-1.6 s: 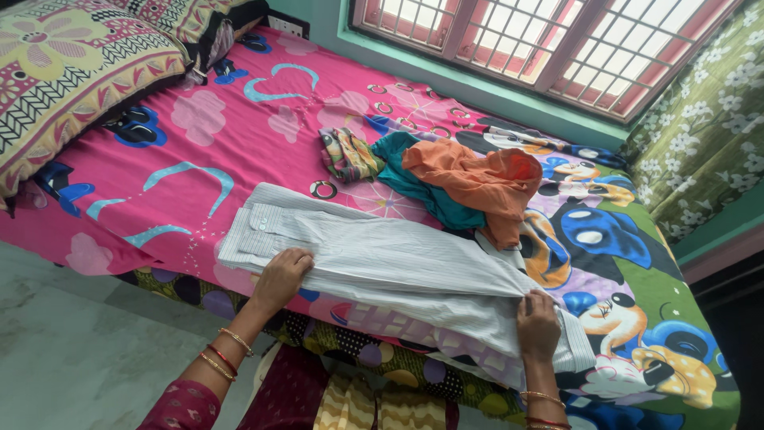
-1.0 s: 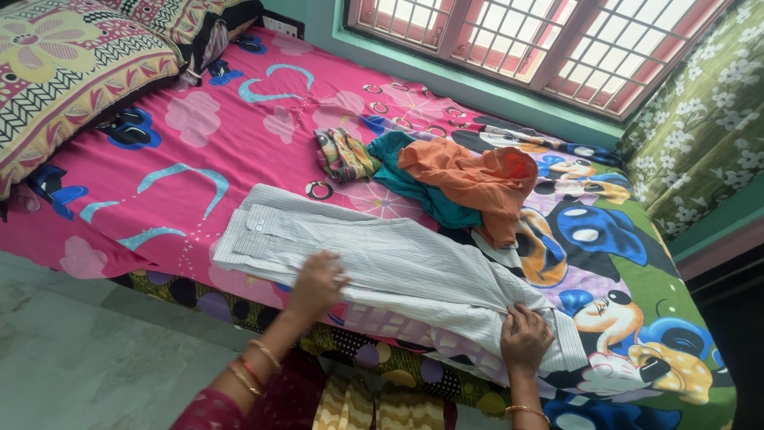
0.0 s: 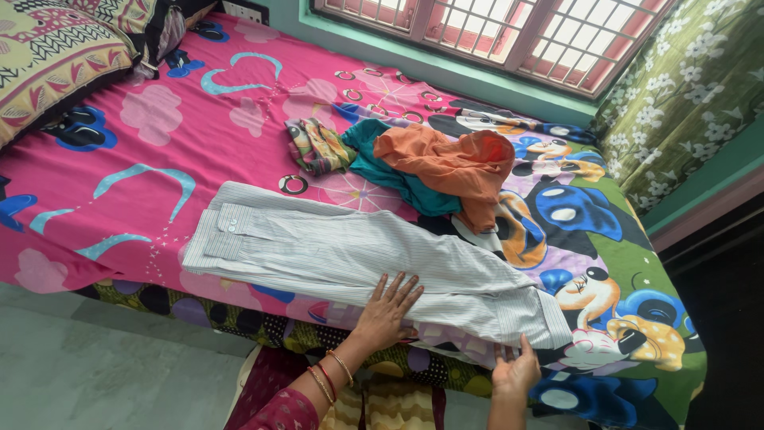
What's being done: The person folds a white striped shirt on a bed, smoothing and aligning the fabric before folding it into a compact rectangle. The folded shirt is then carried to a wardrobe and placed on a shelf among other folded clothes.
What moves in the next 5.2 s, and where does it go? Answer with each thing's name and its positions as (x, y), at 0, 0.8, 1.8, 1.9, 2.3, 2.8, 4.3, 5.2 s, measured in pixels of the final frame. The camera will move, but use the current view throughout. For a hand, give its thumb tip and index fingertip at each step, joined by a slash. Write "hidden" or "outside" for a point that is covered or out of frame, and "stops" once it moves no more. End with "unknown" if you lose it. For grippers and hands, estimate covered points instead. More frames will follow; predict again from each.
white striped shirt: (372, 263) (378, 260) (354, 252) (352, 250) (338, 242) (298, 240) (277, 240) (277, 233)
left hand: (417, 336)/(423, 287) (421, 335)/(422, 286) (437, 224)/(441, 220) (416, 215)/(422, 221) (346, 196)/(359, 193) (241, 201)/(262, 194) (325, 266)/(316, 235) (337, 273)/(350, 260)
right hand: (523, 336)/(523, 336) (536, 300)/(533, 294) (440, 282)/(451, 258) (458, 288)/(468, 270) (420, 292)/(436, 272) (378, 261)/(388, 238) (374, 251)/(383, 237) (385, 216)/(383, 215)

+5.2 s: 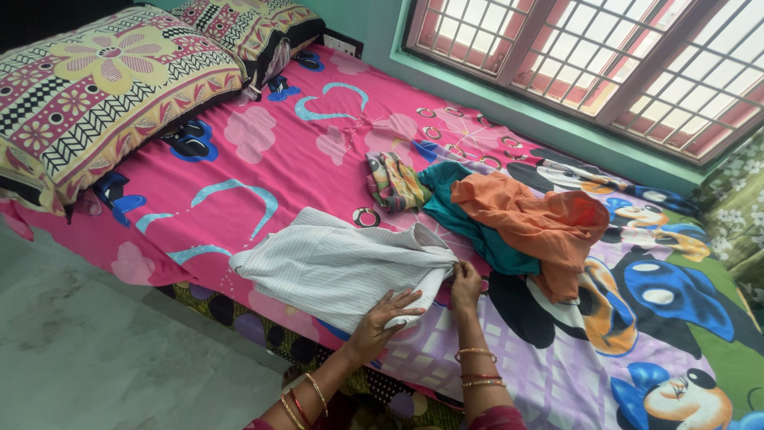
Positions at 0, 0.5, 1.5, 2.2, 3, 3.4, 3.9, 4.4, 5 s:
white striped shirt: (349, 266) (354, 273) (410, 302) (413, 308) (419, 309) stops
left hand: (409, 325)/(424, 313) (413, 355)/(429, 341) (465, 418)/(488, 394) (331, 271)/(294, 258) (333, 268)/(316, 246) (337, 272)/(332, 254) (341, 272)/(332, 257) (341, 271)/(333, 259) (342, 273)/(335, 263)
right hand: (457, 262)/(454, 261) (456, 239)/(452, 238) (496, 291)/(505, 275) (482, 326)/(497, 300) (500, 335)/(514, 309) (513, 341)/(530, 321) (459, 293)/(470, 275) (464, 291)/(478, 274) (437, 327)/(449, 302)

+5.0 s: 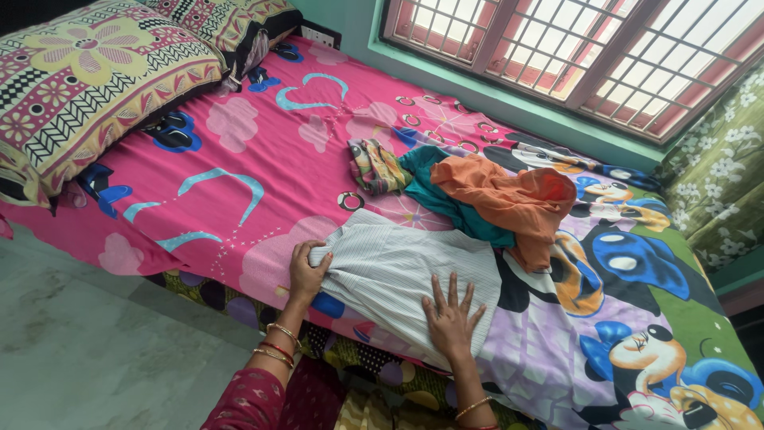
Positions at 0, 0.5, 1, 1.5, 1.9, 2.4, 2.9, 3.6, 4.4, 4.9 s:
white striped shirt: (409, 282) (410, 283) (416, 286) (417, 285) (416, 283) (435, 298) (402, 278) (386, 264) (383, 267) (370, 267)
left hand: (331, 254)/(324, 245) (327, 251)/(322, 244) (348, 264)/(336, 249) (459, 309)/(446, 277) (456, 310)/(441, 276) (468, 317)/(455, 287) (439, 340)/(402, 289) (386, 315)/(371, 302) (380, 306)/(344, 299) (337, 296)/(310, 283)
right hand: (424, 301)/(434, 278) (485, 319)/(509, 315) (484, 321)/(488, 321) (491, 323)/(493, 319) (483, 317)/(485, 315) (505, 311)/(506, 295) (438, 261)/(451, 242) (352, 256)/(364, 235) (425, 274)/(430, 273) (440, 259)/(444, 260)

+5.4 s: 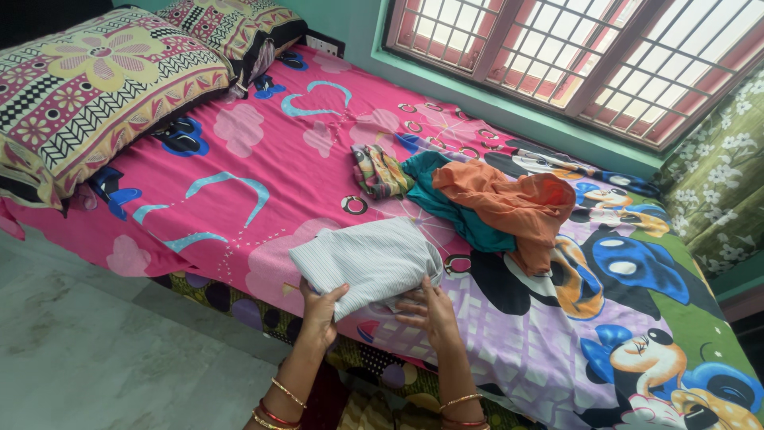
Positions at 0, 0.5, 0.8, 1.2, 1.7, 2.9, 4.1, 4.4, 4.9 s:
white striped shirt: (368, 263) (366, 257) (372, 270) (367, 269) (378, 265) (384, 276) (388, 276) (390, 277) (391, 283)
left hand: (347, 288)/(309, 272) (336, 290)/(327, 279) (336, 292)/(326, 283) (321, 278)/(319, 276) (335, 267)/(336, 271) (378, 257)/(370, 233) (375, 258)/(354, 234) (374, 259)/(351, 241) (371, 262)/(345, 247)
right hand: (427, 278)/(417, 285) (455, 239)/(421, 231) (475, 249)/(456, 247) (432, 242)/(451, 243) (435, 254)/(439, 250) (400, 283)/(407, 263) (401, 283)/(419, 260) (423, 297)/(465, 287) (409, 292)/(416, 286)

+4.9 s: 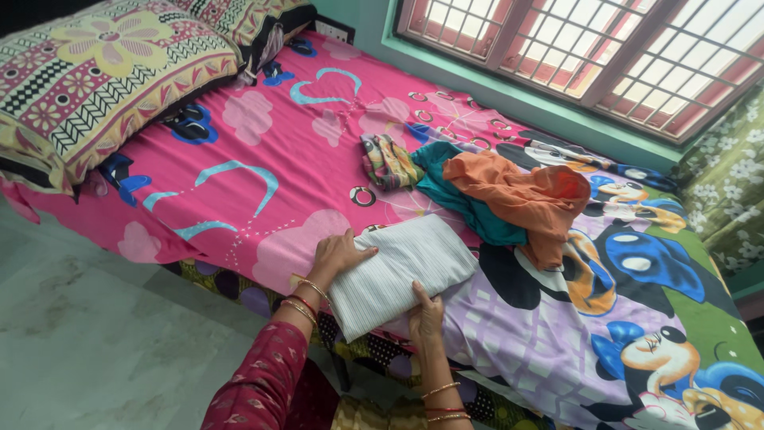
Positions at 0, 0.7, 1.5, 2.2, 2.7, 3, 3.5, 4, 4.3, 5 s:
white striped shirt: (398, 272) (401, 260) (398, 243) (381, 209) (288, 200) (177, 211) outside outside outside outside
left hand: (378, 251)/(351, 235) (376, 247)/(355, 227) (369, 233)/(341, 230) (338, 191)/(353, 222) (207, 182)/(262, 197) (89, 204)/(135, 218) outside outside outside outside
right hand: (416, 282)/(423, 276) (405, 279)/(420, 272) (420, 231)/(422, 235) (413, 212)/(401, 213) (331, 185)/(313, 194) (233, 183)/(220, 196) (1, 213)/(3, 213) outside outside outside

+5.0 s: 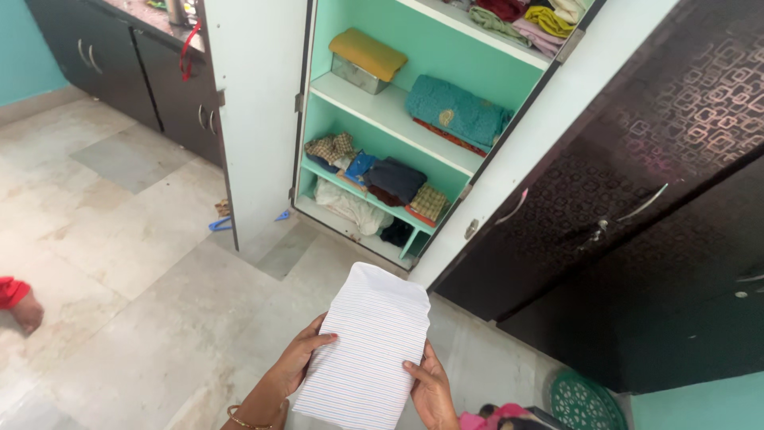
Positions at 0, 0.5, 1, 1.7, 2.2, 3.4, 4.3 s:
white striped shirt: (366, 346) (359, 250) (387, 199) (417, 141) (434, 107) (492, 38) outside
left hand: (334, 337)/(339, 315) (332, 234)/(325, 231) (364, 170)/(363, 169) (401, 129)/(393, 135) (396, 155)/(417, 171) (453, 13)/(451, 10) outside
right hand: (404, 366)/(414, 335) (388, 262)/(398, 251) (443, 217)/(416, 219) (440, 154)/(445, 170) (449, 105)/(456, 115) (521, 47)/(533, 46) outside

